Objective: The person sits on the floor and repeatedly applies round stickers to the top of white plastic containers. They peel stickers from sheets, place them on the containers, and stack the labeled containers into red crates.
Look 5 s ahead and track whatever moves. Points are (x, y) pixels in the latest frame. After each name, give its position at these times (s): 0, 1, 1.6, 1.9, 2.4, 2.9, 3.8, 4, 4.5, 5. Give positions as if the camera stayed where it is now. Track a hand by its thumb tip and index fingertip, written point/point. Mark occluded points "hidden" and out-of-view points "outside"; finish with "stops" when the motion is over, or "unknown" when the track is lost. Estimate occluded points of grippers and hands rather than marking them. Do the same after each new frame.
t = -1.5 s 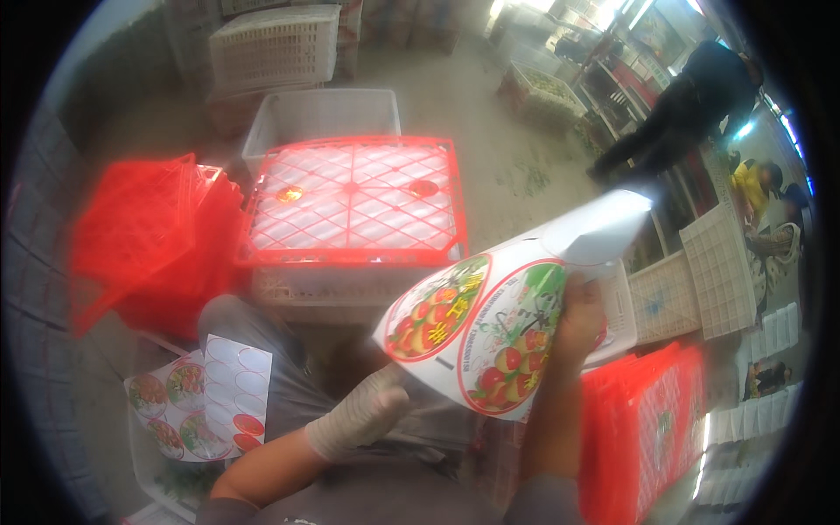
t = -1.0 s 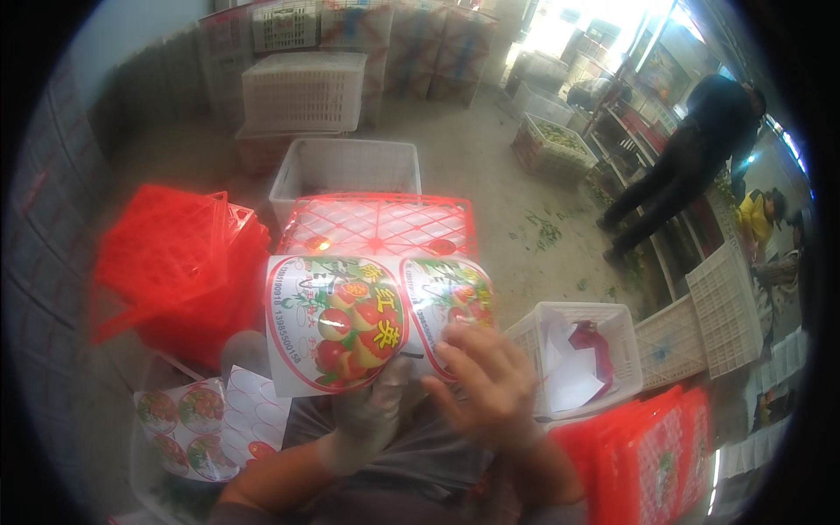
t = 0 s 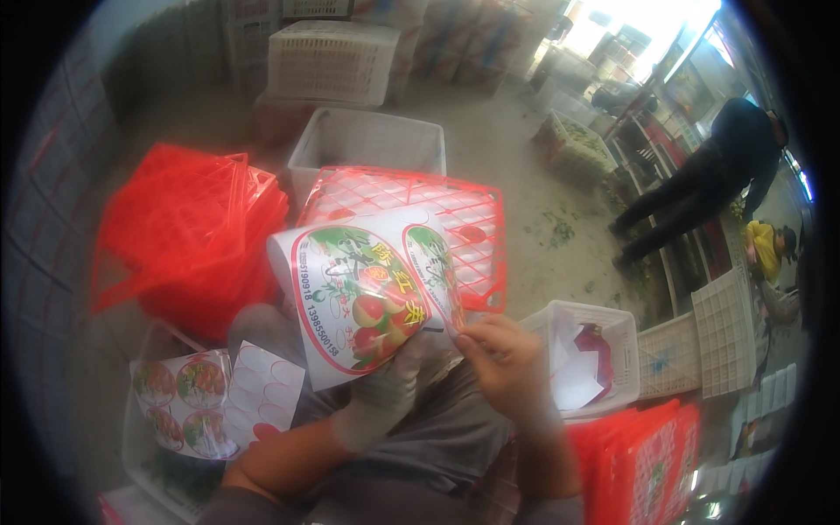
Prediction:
large oval-label backing sheet: (370, 291) (413, 407) (409, 404) (400, 404) (404, 402) (402, 400) (402, 400) (401, 399) (420, 432) (418, 434)
oval fruit sticker: (433, 273) (411, 196) (401, 229) (398, 229) (408, 227) (409, 210) (648, 493) (654, 490) hidden hidden
oval fruit sticker: (357, 299) (376, 419) (375, 418) (371, 413) (370, 410) (367, 407) (363, 407) (365, 407) (390, 437) (395, 435)
red plastic lattice lid: (409, 214) (409, 214) (409, 214) (409, 214) (397, 232) (414, 212) (665, 478) (631, 448) stops
white bumpy foam pad: (409, 217) (409, 217) (409, 217) (409, 217) (409, 217) (409, 217) (409, 217) (409, 217) (407, 247) (403, 240)
left hand: (423, 340)/(420, 318) (373, 454)/(384, 440) (372, 454)/(384, 439) (370, 448)/(381, 434) (368, 450)/(383, 429) (367, 449)/(381, 423) (369, 441)/(376, 405) (369, 444)/(376, 407) (381, 463)/(396, 443) (388, 461)/(402, 447)
right hand: (460, 341)/(461, 333) (452, 204)/(449, 202) (386, 232)/(398, 210) (378, 228)/(403, 205) (495, 272)/(502, 270) (523, 281)/(523, 268) outside (671, 524)/(683, 523) (320, 296)/(309, 262) (257, 270)/(237, 246)

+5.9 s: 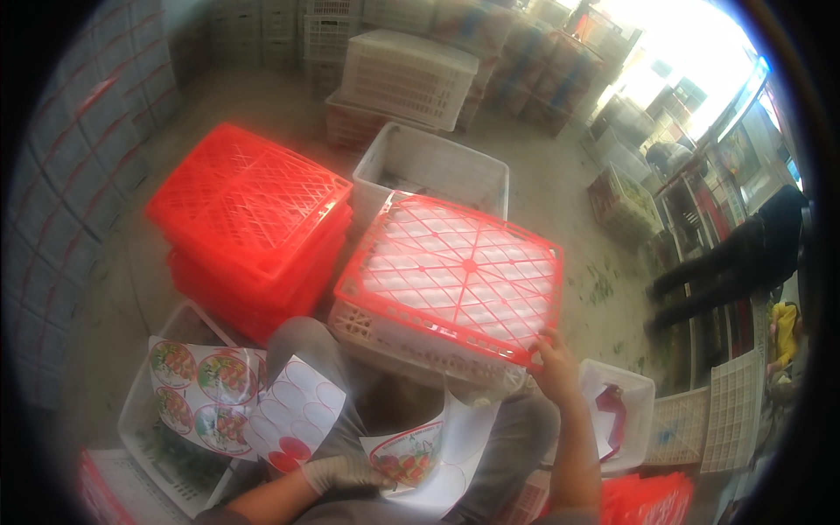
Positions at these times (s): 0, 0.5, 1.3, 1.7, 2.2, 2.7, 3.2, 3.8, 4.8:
large oval-label backing sheet: (436, 455) (444, 450) (508, 447) (521, 451) (547, 439) (553, 442) (560, 447) (517, 466) (463, 423)
oval fruit sticker: (406, 457) (414, 441) (475, 432) (494, 431) (524, 426) (536, 437) (542, 442) (567, 437) (463, 266)
left hand: (395, 483)/(411, 474) (406, 483)/(423, 463) (428, 439)/(437, 447) (472, 468)/(488, 458) (524, 468)/(531, 459) (530, 472)/(543, 464) (536, 467)/(548, 460) (451, 475)/(470, 457) (385, 482)/(392, 487)
right hand: (530, 371)/(533, 351) (500, 418)/(512, 383) (480, 494)/(500, 463) (493, 479)/(504, 471) (526, 473)/(539, 471) (543, 479)/(551, 477) (553, 467)/(556, 456) (617, 423)/(609, 422) (499, 291)/(492, 284)

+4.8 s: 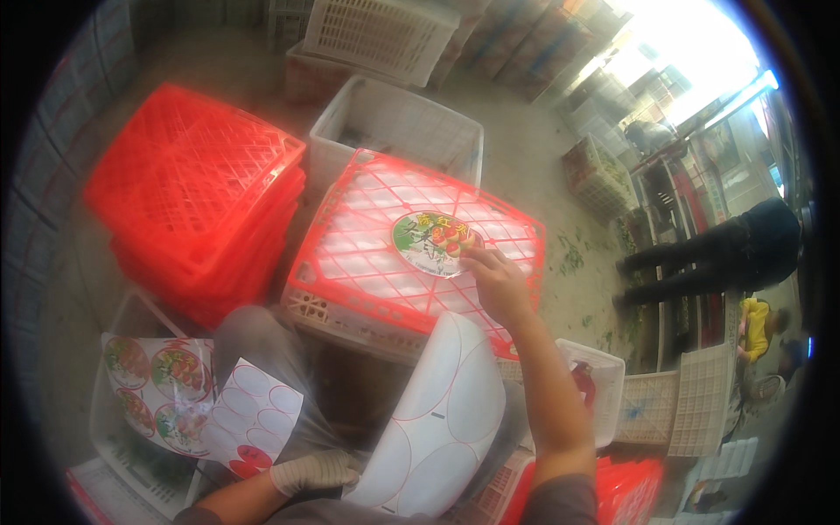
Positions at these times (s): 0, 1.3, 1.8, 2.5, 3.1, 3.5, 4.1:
large oval-label backing sheet: (436, 417) (658, 341) (559, 403) (561, 429) stops
sheet of small red stickers: (252, 417) (252, 417) (252, 417) (266, 419) (341, 383) (323, 404) (332, 403)
left hand: (358, 479)/(365, 483) (377, 465)/(382, 462) (341, 477)/(339, 470) (236, 445)/(222, 431) (345, 438)/(346, 416) (357, 436)/(363, 427) (366, 436)/(368, 424)
right hand: (476, 274)/(468, 265) (626, 395)/(623, 400) (549, 441)/(551, 448) (525, 393)/(549, 377) (388, 401)/(376, 393) (375, 436)/(375, 427) (383, 425)/(382, 421)

